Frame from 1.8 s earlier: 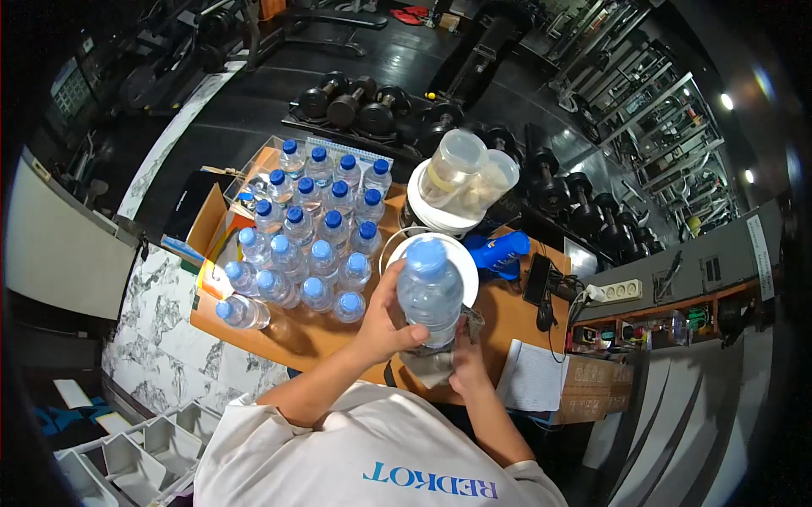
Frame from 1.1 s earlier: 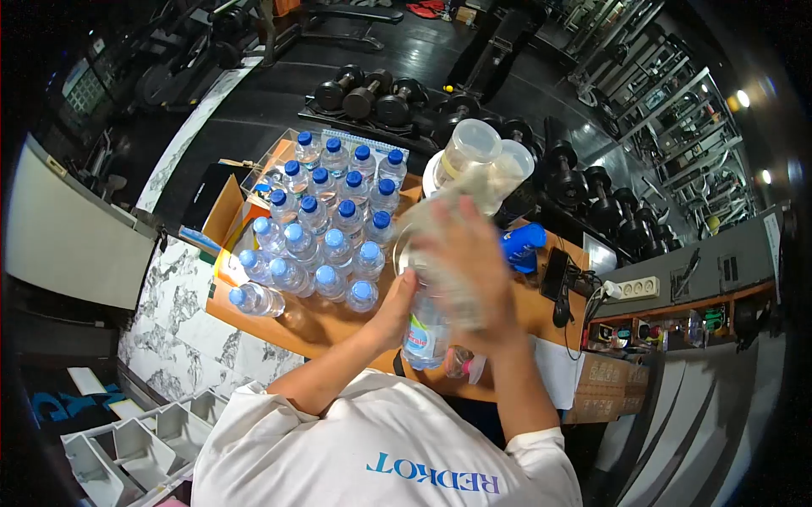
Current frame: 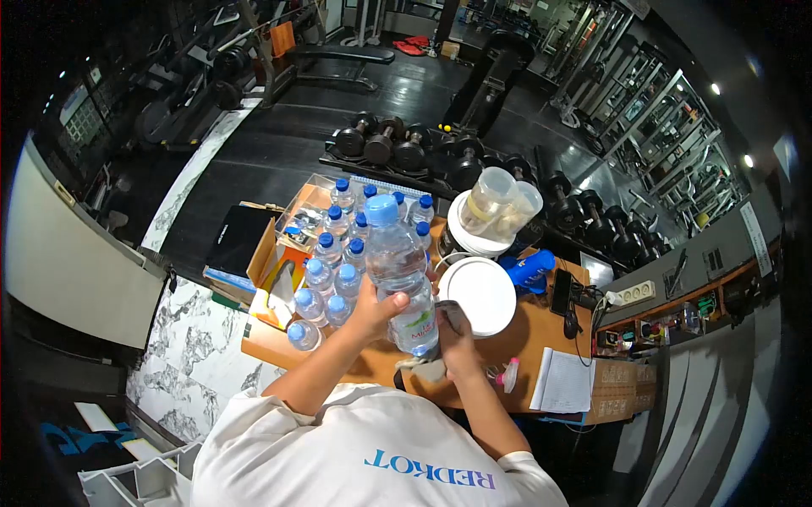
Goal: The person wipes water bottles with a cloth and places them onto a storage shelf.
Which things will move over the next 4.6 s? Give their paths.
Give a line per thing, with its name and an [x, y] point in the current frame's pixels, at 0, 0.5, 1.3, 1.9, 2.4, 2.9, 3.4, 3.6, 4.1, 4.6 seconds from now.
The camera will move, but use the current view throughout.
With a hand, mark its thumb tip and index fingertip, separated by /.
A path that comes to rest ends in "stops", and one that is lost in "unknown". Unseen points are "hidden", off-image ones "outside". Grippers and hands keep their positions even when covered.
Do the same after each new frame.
clear water bottle with light blue cap: [400, 276] [346, 246] [490, 399] [442, 333] [437, 332] [418, 279] [461, 342] [427, 313] [385, 269] [378, 304]
grey-beige cloth: [434, 349] [459, 320] [470, 299] [499, 355] [532, 307] [448, 366] [457, 368] [475, 348] [375, 343] [397, 364]
left hand: [406, 299]/[418, 256] [337, 245]/[354, 208] [470, 403]/[504, 356] [442, 355]/[460, 303] [436, 359]/[446, 309] [392, 268]/[432, 276] [479, 381]/[481, 310] [415, 350]/[447, 296] [355, 248]/[416, 277] [366, 343]/[401, 267]
right hand: [436, 310]/[434, 300] [500, 315]/[481, 289] [471, 306]/[441, 302] [471, 371]/[485, 329] [567, 283]/[536, 278] [439, 382]/[433, 373] [469, 326]/[461, 310] [468, 332]/[470, 318] [367, 374]/[349, 345] [425, 331]/[420, 321]

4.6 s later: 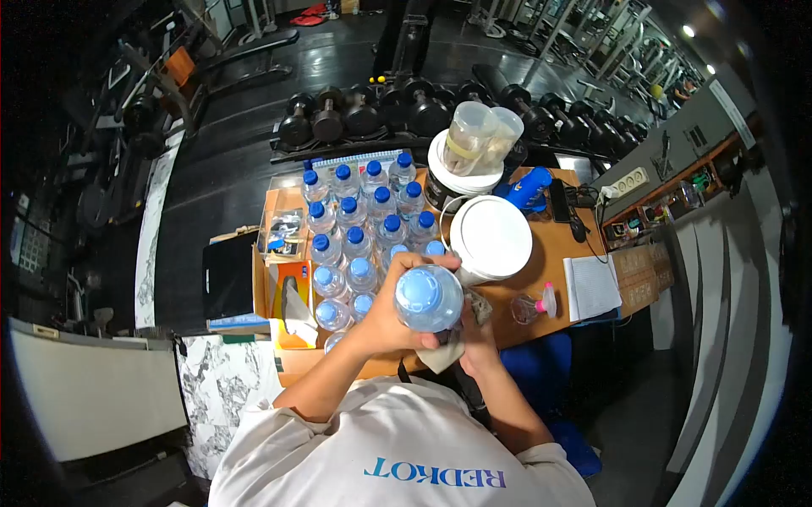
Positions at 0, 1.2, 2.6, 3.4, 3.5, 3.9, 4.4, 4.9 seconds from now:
clear water bottle with light blue cap: [428, 299] [323, 346] outside hidden outside outside outside outside
left hand: [436, 347]/[430, 247] [259, 377]/[305, 318] outside unknown
right hand: [466, 296]/[455, 287] [465, 371]/[440, 358] outside unknown

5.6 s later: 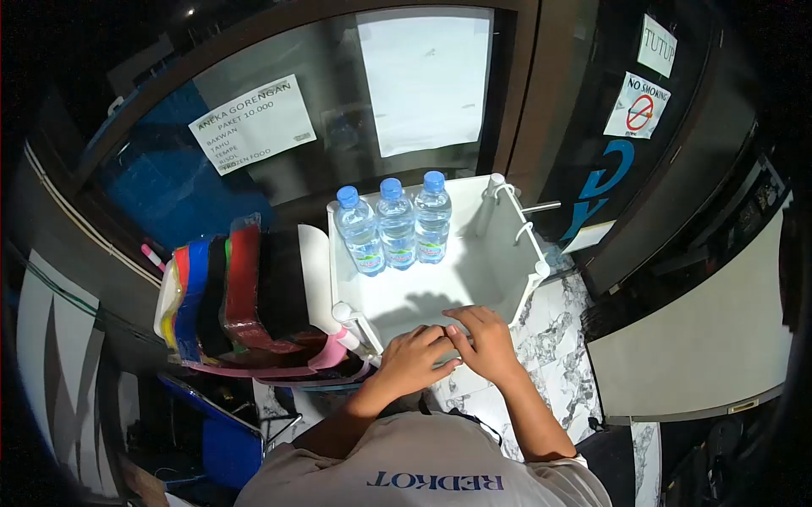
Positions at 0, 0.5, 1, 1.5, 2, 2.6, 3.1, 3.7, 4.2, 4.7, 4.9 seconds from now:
left hand: [454, 359]/[452, 341] [449, 347]/[451, 342] [443, 378]/[447, 373] [435, 505]/[444, 496] outside outside outside outside outside outside outside
right hand: [453, 328]/[451, 312] [469, 365]/[467, 349] [452, 417]/[459, 402] outside outside outside outside outside outside outside outside

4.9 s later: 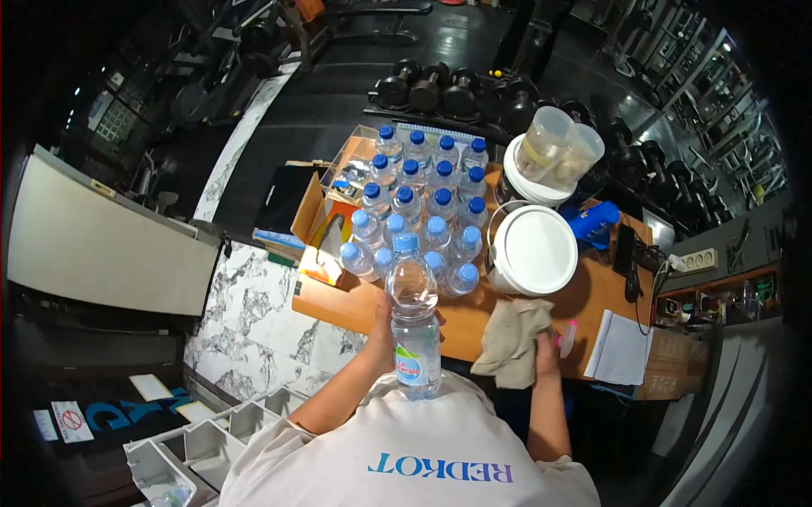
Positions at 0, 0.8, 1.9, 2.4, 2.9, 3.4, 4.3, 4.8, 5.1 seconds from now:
clear water bottle with light blue cap: [414, 317] [402, 288] [403, 305] [392, 265] [433, 302] [414, 235] [418, 295] [412, 247] [424, 250]
grey-beige cloth: [513, 340] [424, 294] [401, 233] [520, 239] [481, 215] [485, 271] [436, 219] [540, 248] [429, 254]
left hand: [371, 287]/[432, 300] [377, 241]/[430, 261] [397, 249]/[439, 255] [359, 247]/[413, 256] [377, 335]/[454, 303] [381, 278]/[413, 247] [417, 301]/[424, 255] [396, 284]/[401, 247] [407, 292]/[414, 257]
right hand: [534, 325]/[527, 308] [433, 323]/[441, 288] [402, 282]/[403, 244] [558, 251]/[535, 213] [508, 232]/[505, 196] [508, 278]/[505, 242] [429, 251]/[429, 218] [558, 240]/[542, 215] [411, 292]/[421, 259]

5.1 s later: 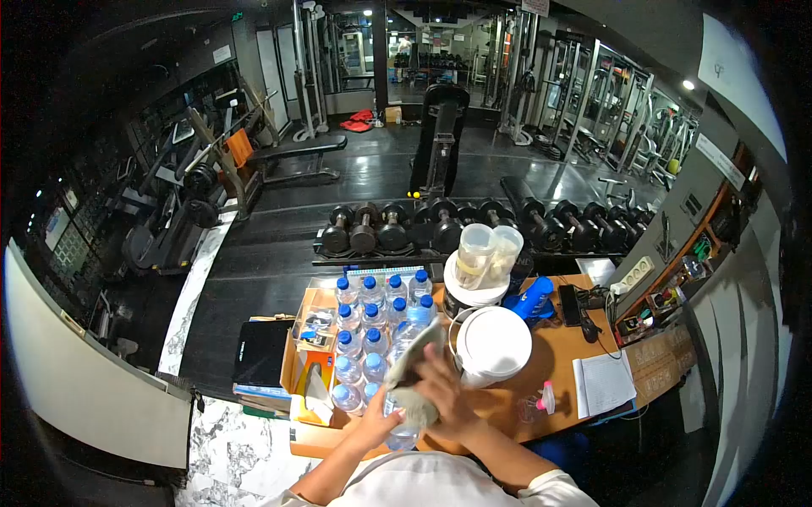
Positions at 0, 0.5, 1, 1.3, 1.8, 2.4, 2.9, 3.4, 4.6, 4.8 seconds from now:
clear water bottle with light blue cap: [406, 374] [419, 388] [419, 383] [412, 376] [411, 376] [428, 366] [426, 382] [416, 399] [445, 403] [432, 388]
grey-beige cloth: [417, 374] [483, 350] [463, 349] [402, 378] [468, 341] [453, 364] [458, 370] [415, 351] [423, 368] [483, 358]
left hand: [403, 410]/[399, 382] [412, 425]/[397, 382] [418, 420]/[392, 380] [418, 415]/[409, 380] [397, 408]/[398, 376] [422, 412]/[398, 362] [431, 431]/[437, 386] [424, 423]/[417, 387] [422, 458]/[453, 421] [426, 435]/[433, 404]
right hand: [410, 406]/[411, 380] [489, 353]/[469, 331] [454, 352]/[455, 322] [401, 402]/[388, 385] [447, 366]/[450, 344] [441, 367]/[441, 352] [437, 383]/[445, 343] [419, 370]/[416, 339] [458, 392]/[447, 369] [468, 368]/[470, 338]

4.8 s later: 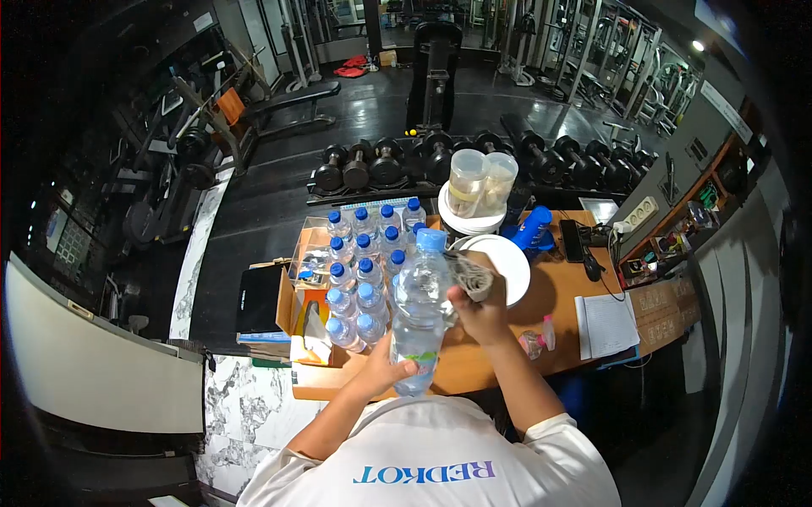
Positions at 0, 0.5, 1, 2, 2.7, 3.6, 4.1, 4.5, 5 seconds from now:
clear water bottle with light blue cap: [420, 313] [414, 306] [409, 300] [412, 318] [425, 305] [394, 310] [406, 304] [342, 288] [370, 279]
grey-beige cloth: [469, 276] [395, 304] [463, 291] [439, 255] [413, 268] [386, 287] [455, 245] [415, 314] [361, 318]
left hand: [413, 363]/[423, 331] [408, 350]/[400, 311] [410, 349]/[394, 307] [394, 330]/[421, 317] [421, 340]/[407, 302] [375, 317]/[389, 298] [388, 326]/[384, 295] [331, 307]/[349, 287] [349, 302]/[374, 291]
right hand: [453, 287]/[456, 256] [399, 351]/[392, 330] [483, 277]/[468, 263] [434, 279]/[428, 252] [443, 274]/[447, 252] [383, 329]/[368, 305] [436, 275]/[437, 257] [431, 306]/[417, 294] [377, 338]/[358, 317]

